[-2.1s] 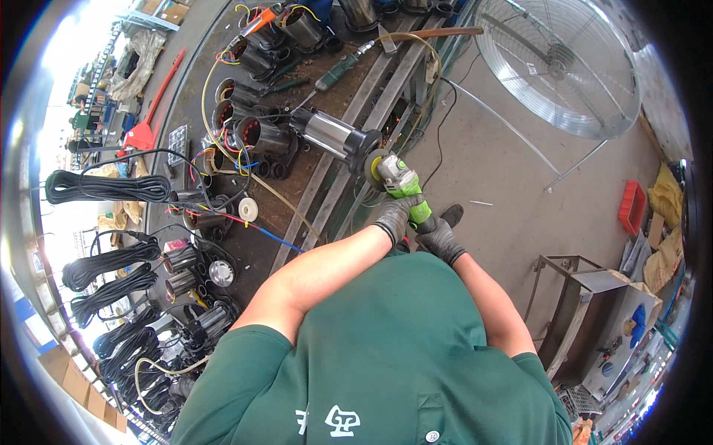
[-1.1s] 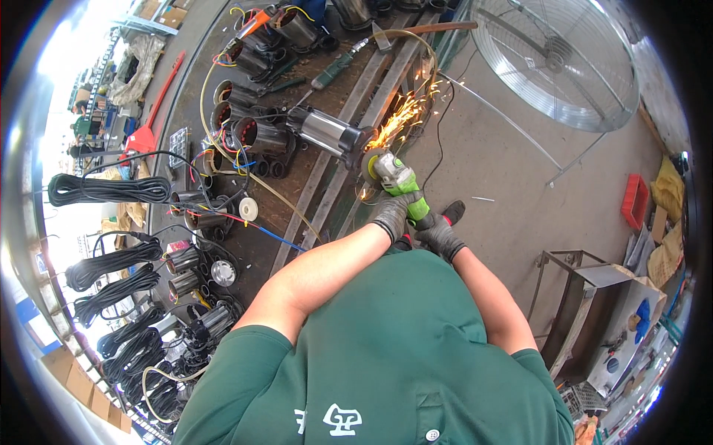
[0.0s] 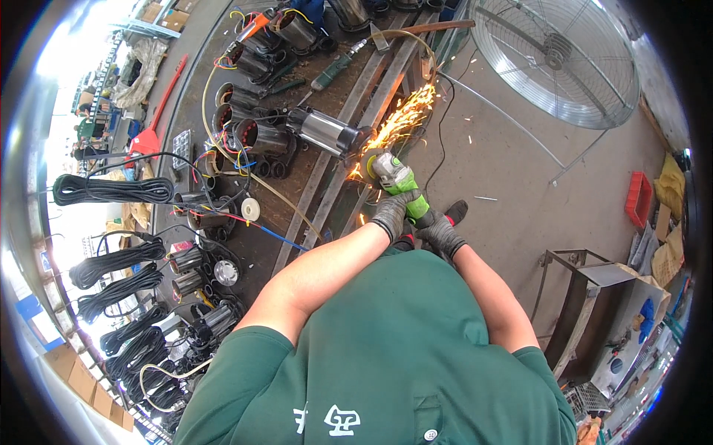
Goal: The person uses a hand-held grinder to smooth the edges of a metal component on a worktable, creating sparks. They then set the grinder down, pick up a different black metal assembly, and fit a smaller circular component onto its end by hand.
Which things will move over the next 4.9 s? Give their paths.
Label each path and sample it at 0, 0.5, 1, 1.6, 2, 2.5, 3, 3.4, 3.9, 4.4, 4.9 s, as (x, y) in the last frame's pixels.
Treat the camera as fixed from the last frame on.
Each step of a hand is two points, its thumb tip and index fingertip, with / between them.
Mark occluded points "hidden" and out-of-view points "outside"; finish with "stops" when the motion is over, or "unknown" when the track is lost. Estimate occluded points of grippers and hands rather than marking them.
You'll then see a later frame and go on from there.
green angle grinder: (399, 184) (399, 183) (402, 183) (450, 174) (498, 142) (574, 120) (580, 99) outside hidden outside outside
left hand: (419, 193)/(406, 182) (419, 193)/(406, 180) (420, 193)/(408, 180) (469, 188)/(456, 172) (516, 173)/(497, 143) (535, 172)/(524, 136) (511, 168)/(501, 153) (538, 121)/(518, 80) (506, 96)/(489, 80) (357, 153)/(352, 146) (408, 253)/(405, 252)
right hand: (411, 228)/(417, 219) (415, 234)/(419, 219) (416, 234)/(419, 217) (458, 233)/(460, 211) (486, 193)/(490, 158) (553, 134)/(541, 109) (576, 105)/(547, 86) (565, 108)/(506, 43) (500, 42)/(495, 29) outside outside

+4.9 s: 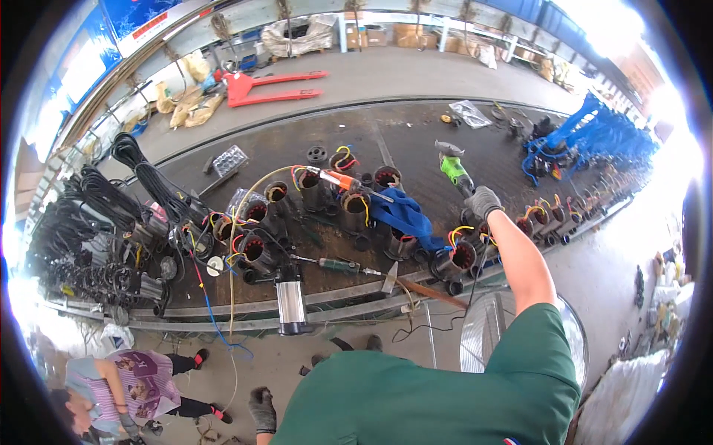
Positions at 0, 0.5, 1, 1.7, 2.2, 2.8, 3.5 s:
green angle grinder: (457, 174) (430, 172) stops
blue and red test lead: (208, 306) (208, 306) (208, 306) (209, 309) (185, 322) (174, 341) (99, 166)
left hand: (266, 392)/(266, 389) (301, 441)/(300, 443) (287, 424)/(287, 424) (199, 272)/(201, 267) (181, 262)/(181, 257) (174, 287)/(175, 283) (103, 183)/(102, 181)
right hand: (470, 202)/(476, 201) (443, 203)/(450, 201) (460, 207)/(464, 206) (354, 250)/(355, 231) (167, 258)/(156, 242) (166, 282)/(163, 269) (250, 313)/(255, 302)

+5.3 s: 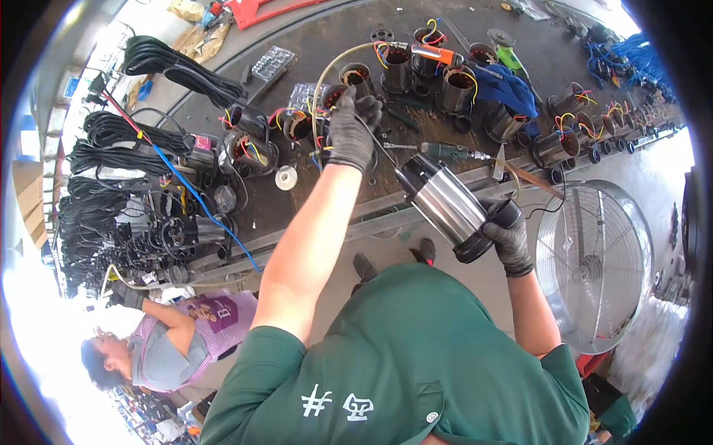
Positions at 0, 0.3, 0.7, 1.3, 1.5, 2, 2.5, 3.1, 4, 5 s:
steel and black pump: (450, 206) (447, 221) (405, 206) (377, 184) (378, 195) (359, 218) (351, 221) (356, 200) (369, 203) (359, 202)
left hand: (360, 99)/(371, 100) (374, 212)/(377, 208) (339, 225)/(337, 222) (340, 203)/(334, 184) (350, 213)/(342, 188) (340, 229)/(332, 209) (332, 229)/(325, 215) (325, 213)/(331, 208) (348, 212)/(350, 200) (316, 252)/(314, 247)
right hand: (484, 226)/(483, 205) (471, 210)/(471, 200) (381, 185)/(392, 182) (360, 145)/(376, 162) (361, 154)/(370, 166) (365, 182)/(360, 183) (375, 201)/(371, 179) (370, 185)/(366, 177) (377, 191)/(377, 176) (428, 195)/(426, 191)

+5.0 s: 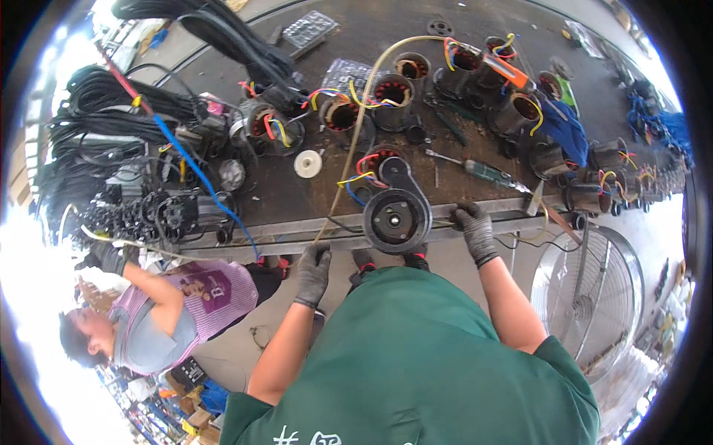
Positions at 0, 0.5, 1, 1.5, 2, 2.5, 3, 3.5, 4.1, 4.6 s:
small metal nut: (428, 140) (428, 140) (428, 140) hidden hidden hidden (438, 182) (376, 229) (368, 231) hidden
left hand: (327, 251)/(325, 245) (317, 169)/(313, 158) (311, 255)/(307, 246) (313, 322)/(308, 317) (315, 324)/(311, 319) (312, 314)/(309, 309) (314, 306)/(313, 302) (316, 292)/(315, 288) (311, 263)/(308, 251) (406, 243)/(387, 183)
right hand: (457, 212)/(455, 206) (473, 228)/(471, 224) (438, 143)/(439, 129) (428, 144)/(431, 126) (444, 156)/(449, 140) (455, 179)/(450, 167) (454, 177)/(458, 165) (417, 217)/(409, 206) (414, 219)/(400, 211) (420, 221)/(403, 213)

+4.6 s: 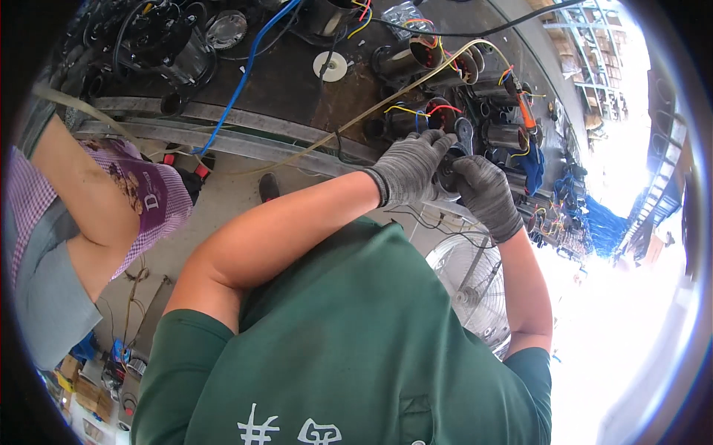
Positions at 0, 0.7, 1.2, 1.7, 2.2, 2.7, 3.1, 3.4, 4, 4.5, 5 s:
steel and black pump: (448, 167) (448, 168) (447, 169) (447, 169) (446, 169) (446, 168) (446, 168) (447, 165) (448, 167) (436, 154) (430, 155)
right hand: (461, 180)/(457, 167) (459, 174)/(458, 163) (455, 174)/(456, 163) (456, 176)/(456, 163) (456, 175)/(464, 172) (455, 177)/(456, 159) (460, 176)/(458, 166) (454, 177)/(458, 173) (456, 169)/(463, 144) (448, 161)/(454, 136) (444, 164)/(447, 134)

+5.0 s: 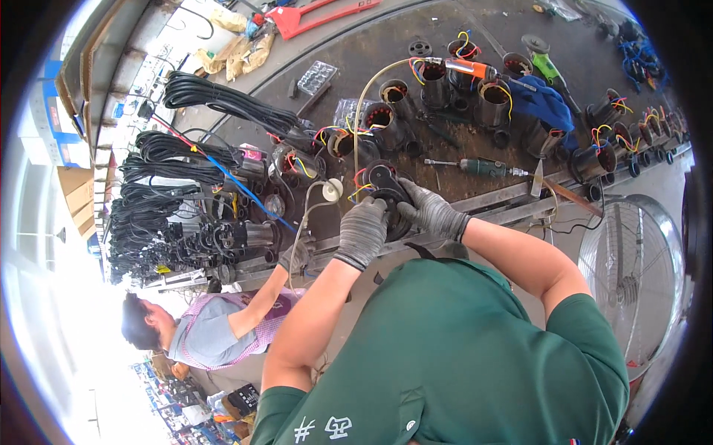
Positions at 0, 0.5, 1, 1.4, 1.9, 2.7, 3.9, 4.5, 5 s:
steel and black pump: (391, 209) (396, 208) (401, 199) (395, 203) (387, 214) (387, 214) hidden hidden hidden
left hand: (385, 217)/(381, 209) (386, 215)/(384, 210) (394, 208)/(388, 205) (393, 205)/(388, 203) (360, 288)/(359, 284) (448, 396)/(450, 394) outside outside outside
right hand: (400, 209)/(400, 180) (406, 205)/(404, 182) (413, 202)/(411, 180) (404, 198)/(390, 181) (389, 194)/(387, 188) (357, 298)/(356, 297) (352, 278)/(351, 274) (353, 301)/(353, 298) (345, 316)/(345, 310)

